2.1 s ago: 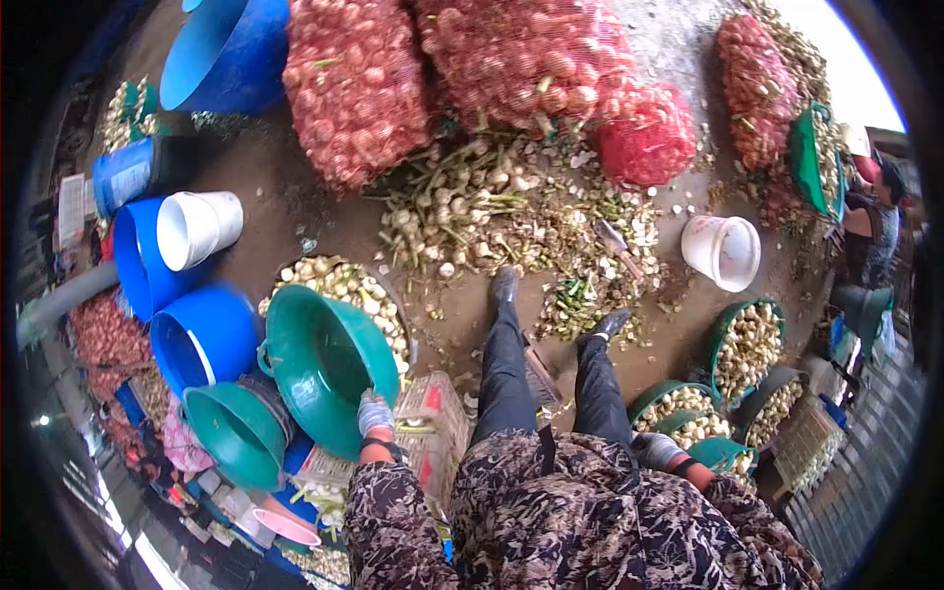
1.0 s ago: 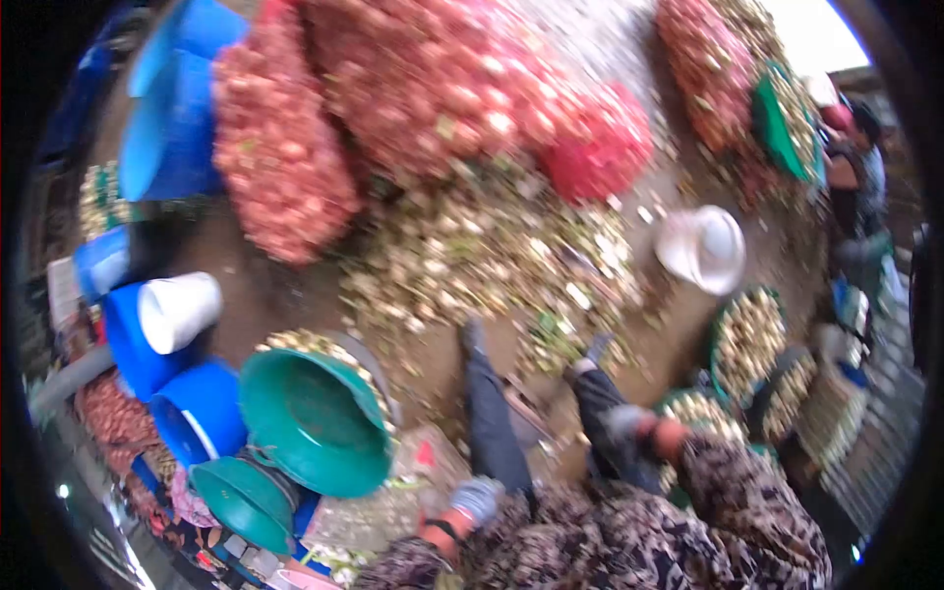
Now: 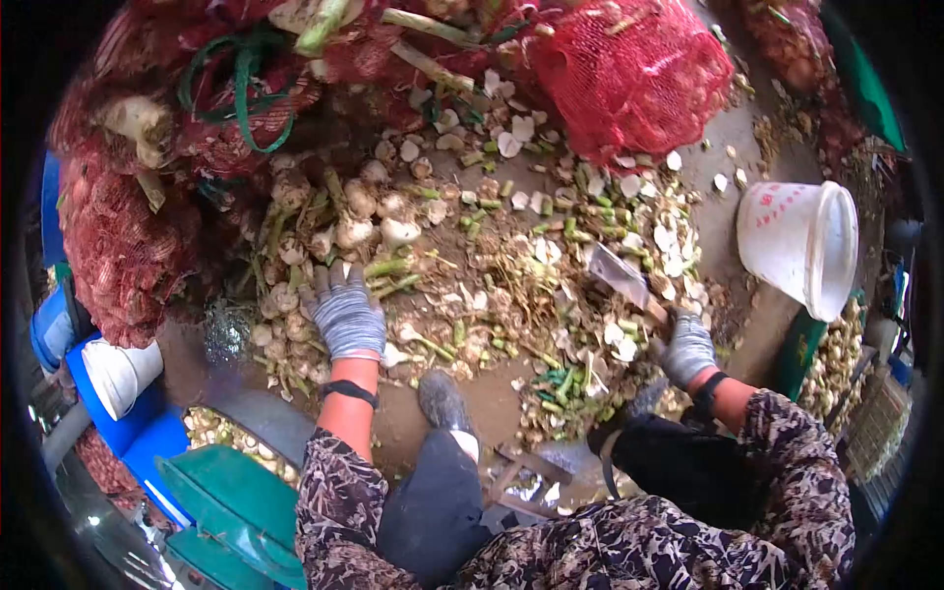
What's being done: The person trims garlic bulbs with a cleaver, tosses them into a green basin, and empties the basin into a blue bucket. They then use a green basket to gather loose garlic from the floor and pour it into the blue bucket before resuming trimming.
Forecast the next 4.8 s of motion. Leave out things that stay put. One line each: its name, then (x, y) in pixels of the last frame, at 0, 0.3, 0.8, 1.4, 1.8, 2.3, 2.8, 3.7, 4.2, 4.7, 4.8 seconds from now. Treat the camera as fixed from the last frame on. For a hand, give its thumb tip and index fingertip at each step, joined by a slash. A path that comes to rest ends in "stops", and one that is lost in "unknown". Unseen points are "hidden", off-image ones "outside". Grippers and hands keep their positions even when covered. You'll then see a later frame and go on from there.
cleaver with wooden handle: (630, 285) (625, 287) (583, 404) (578, 409) (480, 434) (476, 418) (433, 479) (550, 370) (487, 401) (449, 390) (421, 380)
garlic bulb with stalk: hidden hidden (387, 283) (449, 365) (466, 361) (458, 343) (461, 348) (235, 502) stops
garlic bulb with stalk: hidden hidden hidden hidden hidden hidden hidden hidden (430, 327) (450, 422) (448, 423)
left hand: (370, 293)/(353, 261) (359, 286)/(347, 261) (377, 372)/(389, 358) (439, 509)/(444, 486) (446, 515)/(428, 457) (440, 443)/(432, 399) (454, 446)/(445, 415) (439, 327)/(416, 309) (445, 327)/(458, 319) (461, 433)/(469, 410) (465, 440)/(468, 412)
right hand: (658, 336)/(671, 309) (659, 322)/(667, 304) (609, 417)/(612, 394) (577, 418)/(574, 393) (480, 455)/(484, 461) (490, 433)/(495, 413) (513, 463)/(510, 452) (575, 394)/(588, 380) (536, 418)/(543, 400) (472, 431)/(488, 395) (447, 435)/(460, 409)

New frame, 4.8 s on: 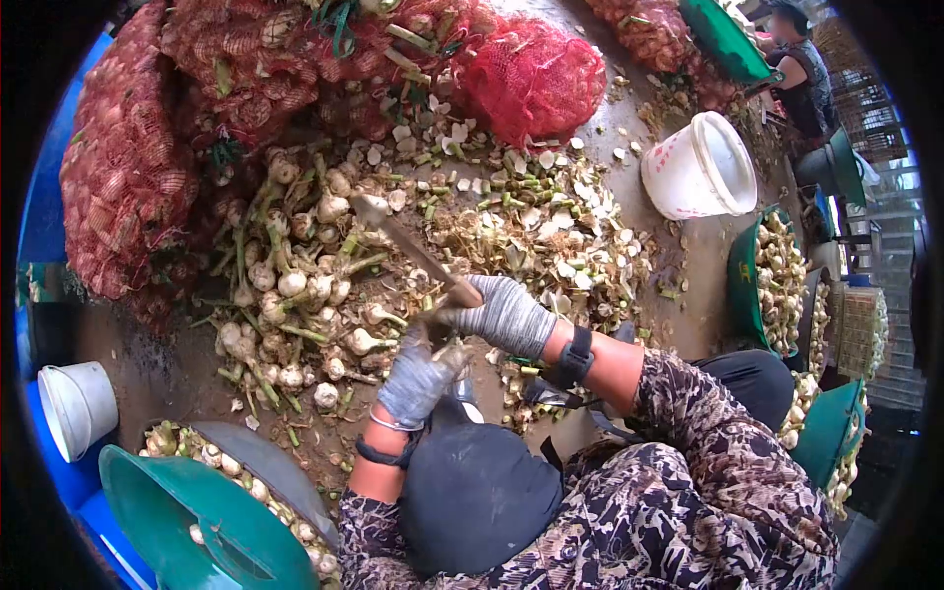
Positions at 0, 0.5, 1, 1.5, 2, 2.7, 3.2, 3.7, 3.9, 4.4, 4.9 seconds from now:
cleaver with wooden handle: (413, 251) (455, 250) (423, 364) (463, 326) (491, 289) (440, 310) (479, 288) (453, 253) (436, 297) (439, 371) (510, 256)
garlic bulb with stalk: (438, 332) (418, 307) (430, 326) (435, 351) (159, 589) hidden hidden hidden hidden hidden hidden
garlic bulb with stalk: hidden hidden hidden hidden hidden (294, 323) (442, 342) (427, 303) (416, 329) (436, 331) (144, 566)
left hand: (459, 347)/(455, 316) (435, 336)/(427, 293) (437, 356)/(432, 332) (453, 361)/(442, 342) (203, 389)/(184, 343) (310, 313)/(289, 300) (454, 354)/(446, 327) (436, 330)/(430, 281) (435, 347)/(424, 316) (439, 375)/(431, 350) outside/(132, 495)
right hand: (442, 316)/(448, 304) (445, 290)/(443, 306) (505, 352)/(500, 335) (521, 327)/(517, 315) (528, 311)/(535, 305) (497, 328)/(491, 309) (478, 317)/(489, 295) (460, 296)/(462, 315) (492, 323)/(493, 307) (509, 343)/(503, 329) (548, 288)/(553, 277)

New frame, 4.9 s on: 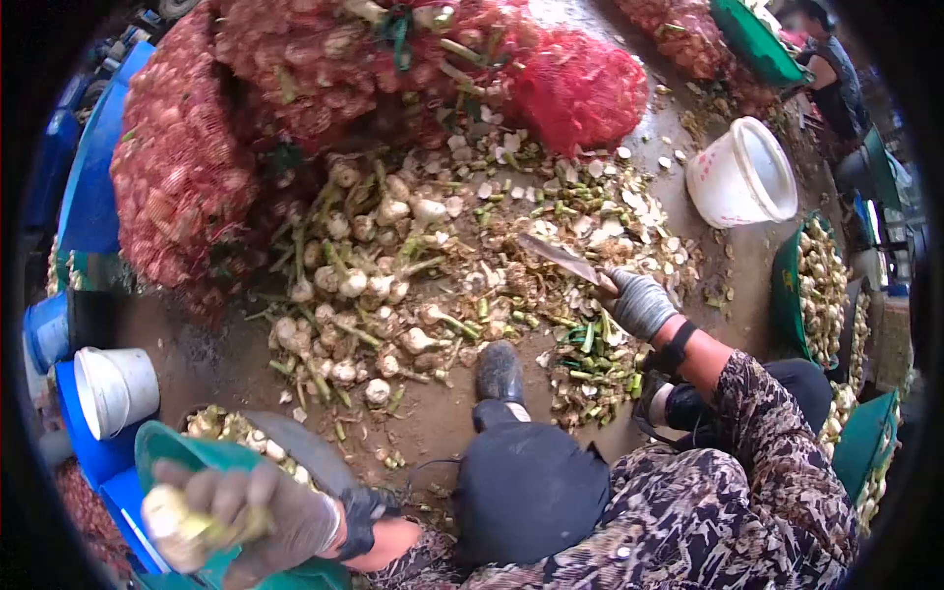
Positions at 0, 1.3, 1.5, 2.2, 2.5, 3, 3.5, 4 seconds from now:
cleaver with wooden handle: (563, 260) (538, 284) (522, 219) (486, 355) (503, 361) (573, 267) (526, 290) (501, 287)
garlic bulb with stalk: hidden (510, 345) (512, 331) (501, 314) (507, 324) (186, 542) hidden hidden
garlic bulb with stalk: hidden hidden hidden hidden hidden hidden (391, 285) (473, 340)
left hand: (239, 570)/(181, 453) (521, 340)/(516, 321) (522, 344)/(508, 284) (503, 356)/(501, 324) (514, 361)/(512, 335) (210, 585)/(172, 518) (400, 289)/(383, 275) (484, 335)/(485, 327)
right hand: (599, 291)/(604, 281) (540, 310)/(548, 293) (526, 285)/(535, 297) (568, 344)/(561, 324) (569, 336)/(559, 323) (607, 289)/(616, 285) (566, 316)/(568, 302) (538, 314)/(536, 302)

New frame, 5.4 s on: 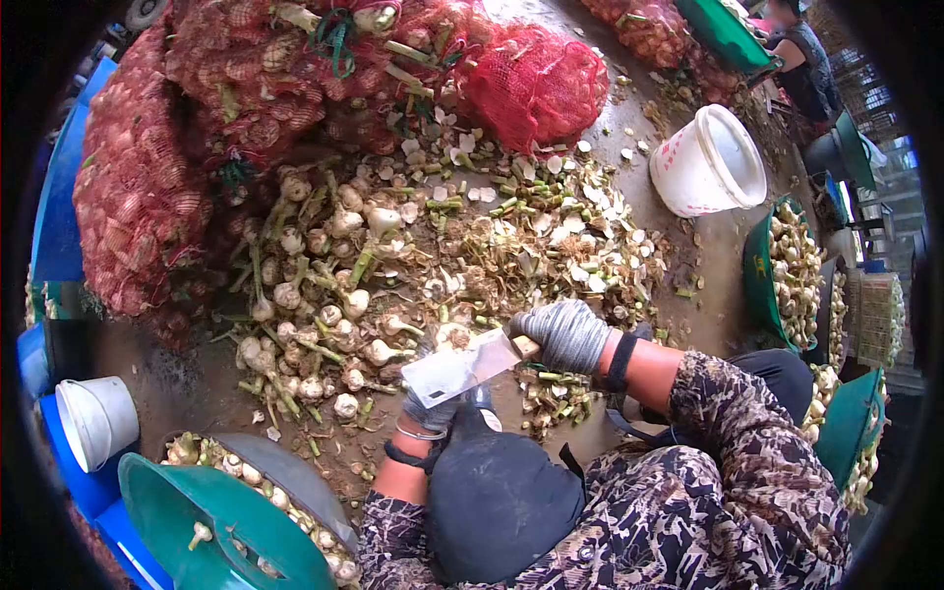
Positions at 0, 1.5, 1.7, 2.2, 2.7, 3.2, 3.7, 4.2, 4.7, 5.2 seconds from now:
cleaver with wooden handle: (466, 366) (459, 264) (502, 221) (471, 291) (440, 359) (446, 334) (485, 298) (472, 255) (439, 379) (517, 270)
garlic bulb with stalk: hidden (472, 345) (471, 325) (758, 134) hidden hidden hidden hidden hidden hidden
garlic bulb with stalk: hidden hidden hidden hidden hidden (434, 359) (455, 347) (443, 323) (449, 340) (371, 437)
left hand: (470, 368)/(472, 350) (487, 348)/(494, 337) (425, 325)/(470, 306) (392, 371)/(389, 342) (439, 356)/(436, 339) (465, 355)/(461, 340) (471, 359)/(465, 341) (464, 340)/(458, 301) (455, 375)/(452, 348) (415, 453)/(382, 398)
right hand: (526, 346)/(519, 329) (485, 320)/(490, 305) (504, 289)/(513, 299) (774, 142)/(773, 144) (515, 355)/(505, 333) (511, 338)/(508, 325) (504, 331)/(513, 313) (472, 317)/(475, 323) (519, 357)/(510, 341) (555, 290)/(552, 277)

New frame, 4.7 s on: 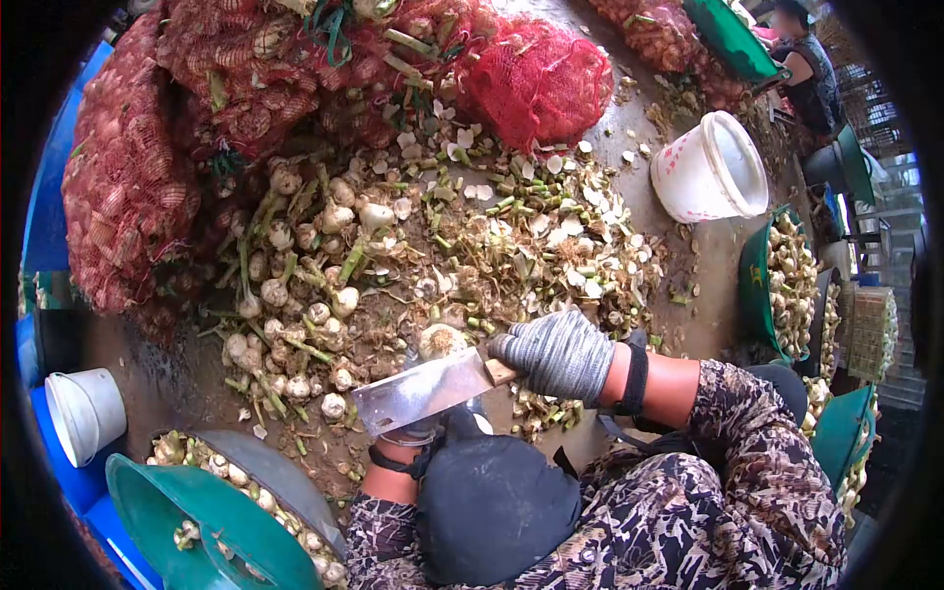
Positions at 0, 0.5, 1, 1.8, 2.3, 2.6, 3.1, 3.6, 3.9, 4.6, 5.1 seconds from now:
cleaver with wooden handle: (431, 388) (513, 273) (478, 327) (411, 307) (459, 256) (425, 323) (422, 393) (504, 276) (481, 302) (472, 331) (447, 285)
garlic bulb with stalk: (441, 344) (361, 456) hidden hidden hidden hidden hidden hidden hidden hidden hidden
garlic bulb with stalk: hidden hidden (344, 369) (436, 366) (419, 340) (421, 342) (440, 346) (157, 551) (184, 557) hidden hidden
garlic bulb: (333, 406) (333, 406) (333, 406) (333, 406) (333, 406) (333, 406) (333, 406) (333, 406) (334, 405) (398, 357) (437, 363)
left hand: (447, 380)/(444, 352) (407, 473)/(371, 415) (353, 384)/(344, 365) (446, 357)/(441, 338) (431, 352)/(442, 326) (433, 351)/(436, 328) (449, 379)/(444, 358) outside/(185, 519) (341, 406)/(314, 388) (398, 369)/(373, 341) (453, 379)/(426, 338)
right hand: (515, 367)/(505, 350) (552, 295)/(549, 282) (525, 349)/(529, 333) (455, 347)/(468, 323) (454, 325)/(455, 332) (474, 355)/(472, 333) (503, 370)/(494, 360) (538, 306)/(549, 296) (522, 329)/(524, 316) (467, 361)/(477, 348) (467, 339)/(470, 362)

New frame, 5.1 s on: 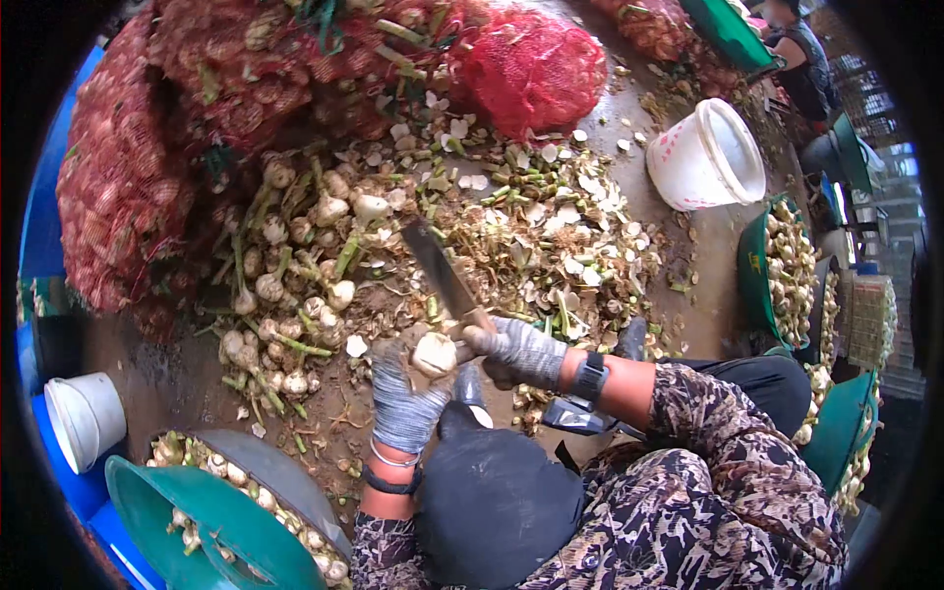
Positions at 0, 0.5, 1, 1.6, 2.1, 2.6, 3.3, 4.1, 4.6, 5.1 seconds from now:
cleaver with wooden handle: (443, 273) (513, 222) (767, 161) (598, 170) (533, 176) (545, 183) (487, 309) (502, 302) (526, 313) (415, 359)
garlic bulb: (434, 354) (527, 292) hidden hidden hidden hidden hidden hidden hidden hidden
garlic bulb with stalk: hidden hidden hidden hidden hidden hidden (310, 381) (379, 480) outside hidden
garlic bulb with stalk: hidden hidden hidden hidden hidden hidden (360, 399) (361, 394) (362, 391) (398, 341)
left hand: (451, 369)/(422, 328) (451, 335)/(428, 305) (346, 376)/(315, 368) (289, 353)/(267, 354) (286, 339)/(270, 324) (265, 317)/(252, 321) (311, 370)/(306, 347) (378, 475)/(364, 440) (380, 378)/(354, 356) (402, 347)/(386, 331)
right hand: (464, 328)/(468, 351) (553, 258)/(527, 286) (749, 153)/(736, 143) (585, 213)/(582, 217) (531, 221)/(531, 222) (541, 232)/(543, 232) (521, 346)/(517, 322) (543, 346)/(546, 324) (535, 334)/(537, 320) (484, 366)/(472, 345)

